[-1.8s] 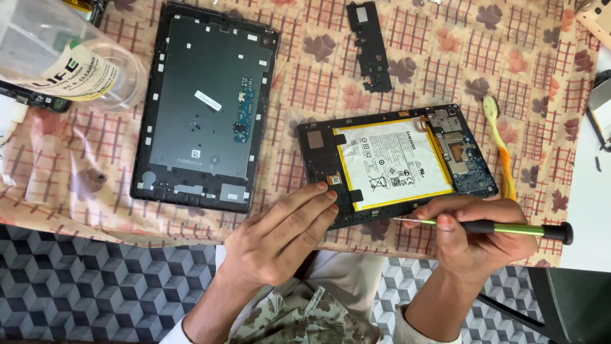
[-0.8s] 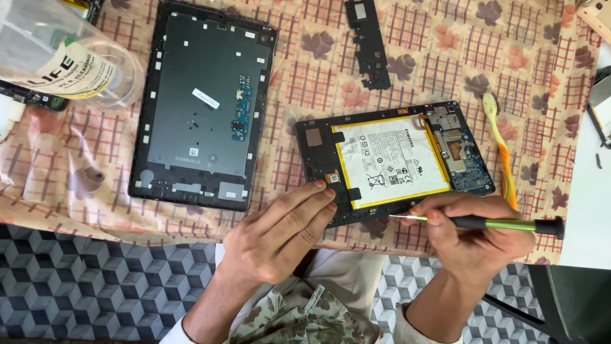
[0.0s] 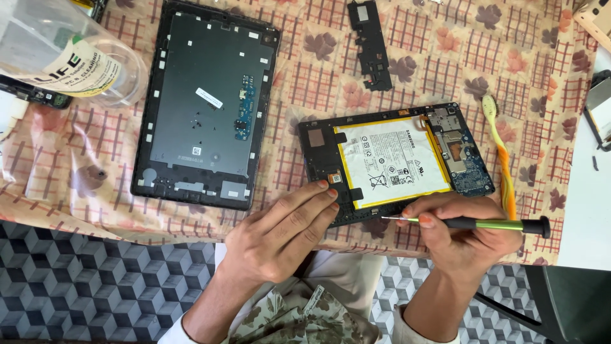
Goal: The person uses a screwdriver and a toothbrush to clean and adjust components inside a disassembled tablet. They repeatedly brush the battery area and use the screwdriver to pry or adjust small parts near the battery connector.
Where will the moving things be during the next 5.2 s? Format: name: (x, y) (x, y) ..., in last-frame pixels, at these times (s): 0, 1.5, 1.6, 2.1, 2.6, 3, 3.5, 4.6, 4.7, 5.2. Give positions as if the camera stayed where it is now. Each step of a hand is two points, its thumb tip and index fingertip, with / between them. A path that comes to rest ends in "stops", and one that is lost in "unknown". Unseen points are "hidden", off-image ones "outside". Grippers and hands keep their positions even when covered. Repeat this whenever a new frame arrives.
green and black screwdriver: (477, 224) (444, 234) (453, 234) (453, 241) (444, 240) (440, 248) (406, 296) (539, 162) (536, 153) (528, 151)
yellow and orange toothbrush: (502, 155) (502, 155) (502, 155) (502, 155) (502, 155) (502, 155) (502, 155) (513, 170) (523, 167) (507, 161)
open tablet body with white battery: (395, 162) (392, 164) (393, 168) (391, 168) (391, 167) (395, 168) (395, 170) (403, 176) (407, 179) (399, 193)
left hand: (322, 220)/(330, 203) (320, 223)/(328, 205) (319, 225)/(328, 206) (317, 224)/(329, 207) (318, 221)/(329, 206) (317, 223)/(329, 206) (318, 225)/(328, 210) (311, 220)/(326, 210) (312, 222)/(328, 210) (319, 240)/(323, 225)
right hand: (430, 215)/(443, 205) (394, 228)/(409, 215) (399, 226)/(413, 215) (402, 236)/(422, 223) (396, 234)/(413, 224) (387, 248)/(404, 234) (367, 274)/(386, 261) (539, 179)/(561, 174) (540, 187)/(566, 178) (495, 182)/(516, 158)

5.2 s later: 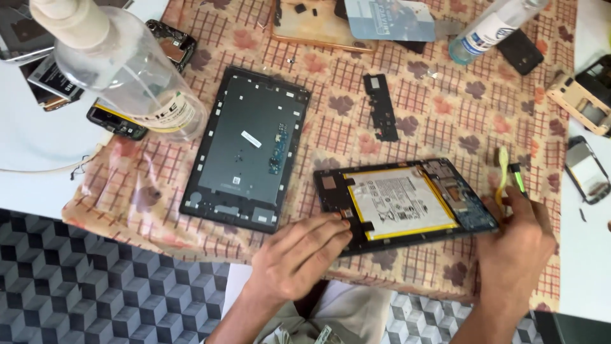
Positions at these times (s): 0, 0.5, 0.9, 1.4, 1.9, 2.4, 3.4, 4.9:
yellow and orange toothbrush: (500, 193) (472, 250) (453, 290) (401, 261) (370, 263) (376, 267) (391, 270) (384, 274)
open tablet body with white battery: (403, 204) (397, 190) (390, 180) (395, 189) (400, 190) (403, 192) (412, 186) (409, 178)
left hand: (339, 243)/(343, 228) (334, 234)/(341, 228) (324, 230)/(330, 210) (329, 220)/(333, 207) (332, 219)/(333, 210) (323, 223)/(332, 215) (351, 242)/(372, 225) (356, 234)/(375, 216)
right hand: (494, 212)/(509, 190) (493, 214)/(507, 201) (441, 278)/(444, 253) (396, 264)/(399, 244) (380, 265)/(373, 251) (378, 270)/(379, 258) (390, 275)/(402, 263) (396, 275)/(401, 266)

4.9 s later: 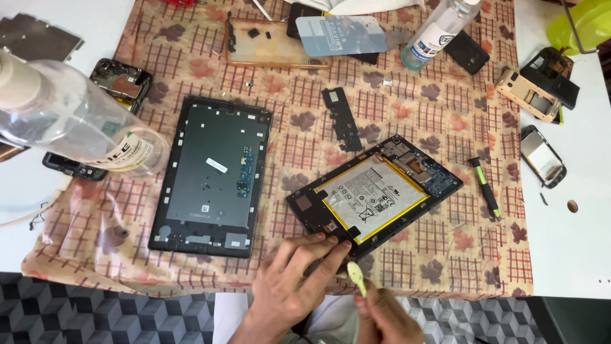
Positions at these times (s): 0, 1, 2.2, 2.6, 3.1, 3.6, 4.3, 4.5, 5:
yellow and orange toothbrush: (365, 294) (370, 295) (392, 277) (373, 279) (411, 251) (401, 262) (416, 251) stops
open tablet body with white battery: (372, 197) (373, 196) (369, 197) (362, 200) (362, 197) (362, 199) (360, 202) (361, 198) (358, 196)
left hand: (329, 261)/(345, 240) (336, 262)/(347, 241) (330, 264)/(342, 241) (310, 274)/(318, 260) (311, 269)/(315, 262) (323, 277)/(320, 262) (327, 276)/(322, 261) stops
right hand: (378, 293)/(380, 283) (394, 287)/(390, 282) (398, 283)/(397, 266) (396, 291)/(386, 275) (406, 283)/(401, 262) (406, 291)/(396, 253) (420, 278)/(413, 255) (414, 286)/(410, 265) (412, 279)/(405, 257)

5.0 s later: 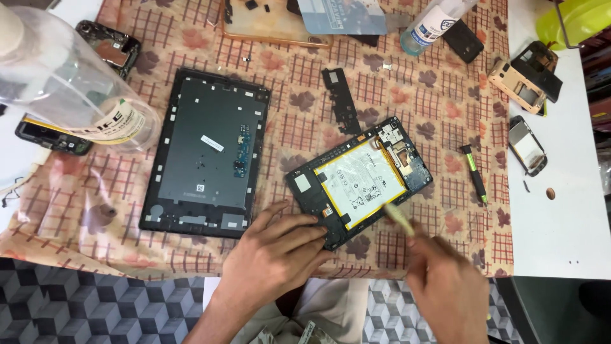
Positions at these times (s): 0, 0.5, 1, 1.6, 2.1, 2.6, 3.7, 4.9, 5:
yellow and orange toothbrush: (413, 234) (367, 261) (363, 264) (388, 284) (474, 230) (449, 311) (391, 231) (417, 279) (412, 280)
open tablet body with white battery: (360, 182) (361, 182) (360, 184) (376, 196) (356, 216) (355, 211) (333, 184) (358, 187) (357, 188)
left hand: (326, 257)/(320, 242) (318, 260)/(315, 248) (317, 273)/(318, 241) (349, 284)/(324, 213) (338, 288)/(329, 268) (344, 267)/(325, 250) (295, 237)/(303, 223) (348, 245)/(320, 206) (349, 246)/(314, 213)
right hand: (407, 265)/(401, 244) (387, 275)/(377, 248) (387, 276)/(367, 258) (359, 273)/(374, 251) (422, 243)/(432, 233) (409, 250)/(416, 229) (417, 266)/(404, 235) (412, 279)/(412, 270) (412, 279)/(412, 268)

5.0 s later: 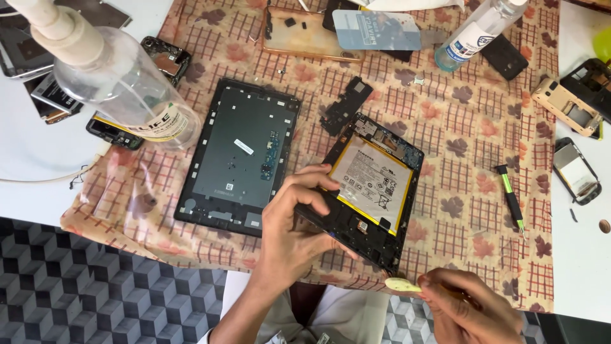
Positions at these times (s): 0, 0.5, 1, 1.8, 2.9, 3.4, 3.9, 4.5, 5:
yellow and orange toothbrush: (430, 290) (410, 288) (437, 299) (429, 273) (404, 266) (418, 272) (432, 277) (404, 266) (396, 263)
open tablet body with white battery: (368, 187) (372, 184) (369, 179) stops
left hand: (357, 245)/(324, 209) (359, 247)/(331, 225) (363, 253)/(333, 226) (358, 247)/(374, 222) (355, 245)/(371, 222) (359, 248)/(374, 225) (357, 251)/(372, 226) (354, 249)/(369, 222) (352, 247)/(367, 221)
right hand: (430, 291)/(429, 278) (419, 302)/(414, 287) (444, 306)/(440, 290) (440, 279)/(441, 272) (424, 278)/(426, 265) (423, 274)/(422, 265) (434, 276)/(434, 262) (417, 277)/(417, 265) (408, 269)/(410, 255)

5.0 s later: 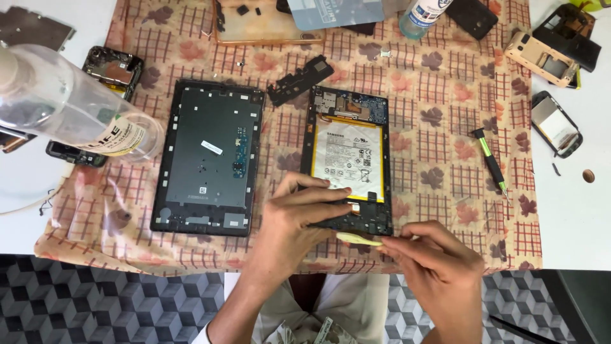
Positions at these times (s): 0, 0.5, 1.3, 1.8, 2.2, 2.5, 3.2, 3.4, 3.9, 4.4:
yellow and orange toothbrush: (384, 245) (388, 248) (408, 251) (395, 244) (394, 244) (406, 252) (446, 244) (460, 219) (443, 212) (434, 215)
left hand: (337, 234)/(348, 206) (336, 236)/(350, 209) (339, 235)/(350, 214) (339, 230)/(349, 207) (340, 233)/(348, 209) (336, 231)/(348, 209) (350, 257)/(354, 223) (349, 235)/(367, 225) (363, 269)/(372, 273) (329, 286)/(340, 288)
right hand: (396, 249)/(396, 235) (400, 254)/(400, 239) (412, 253)/(415, 242) (407, 250)/(414, 238) (406, 252)/(410, 238) (408, 251)/(413, 239) (438, 239)/(447, 230) (470, 229)/(465, 222) (457, 218)/(448, 214) (443, 219)/(438, 218)

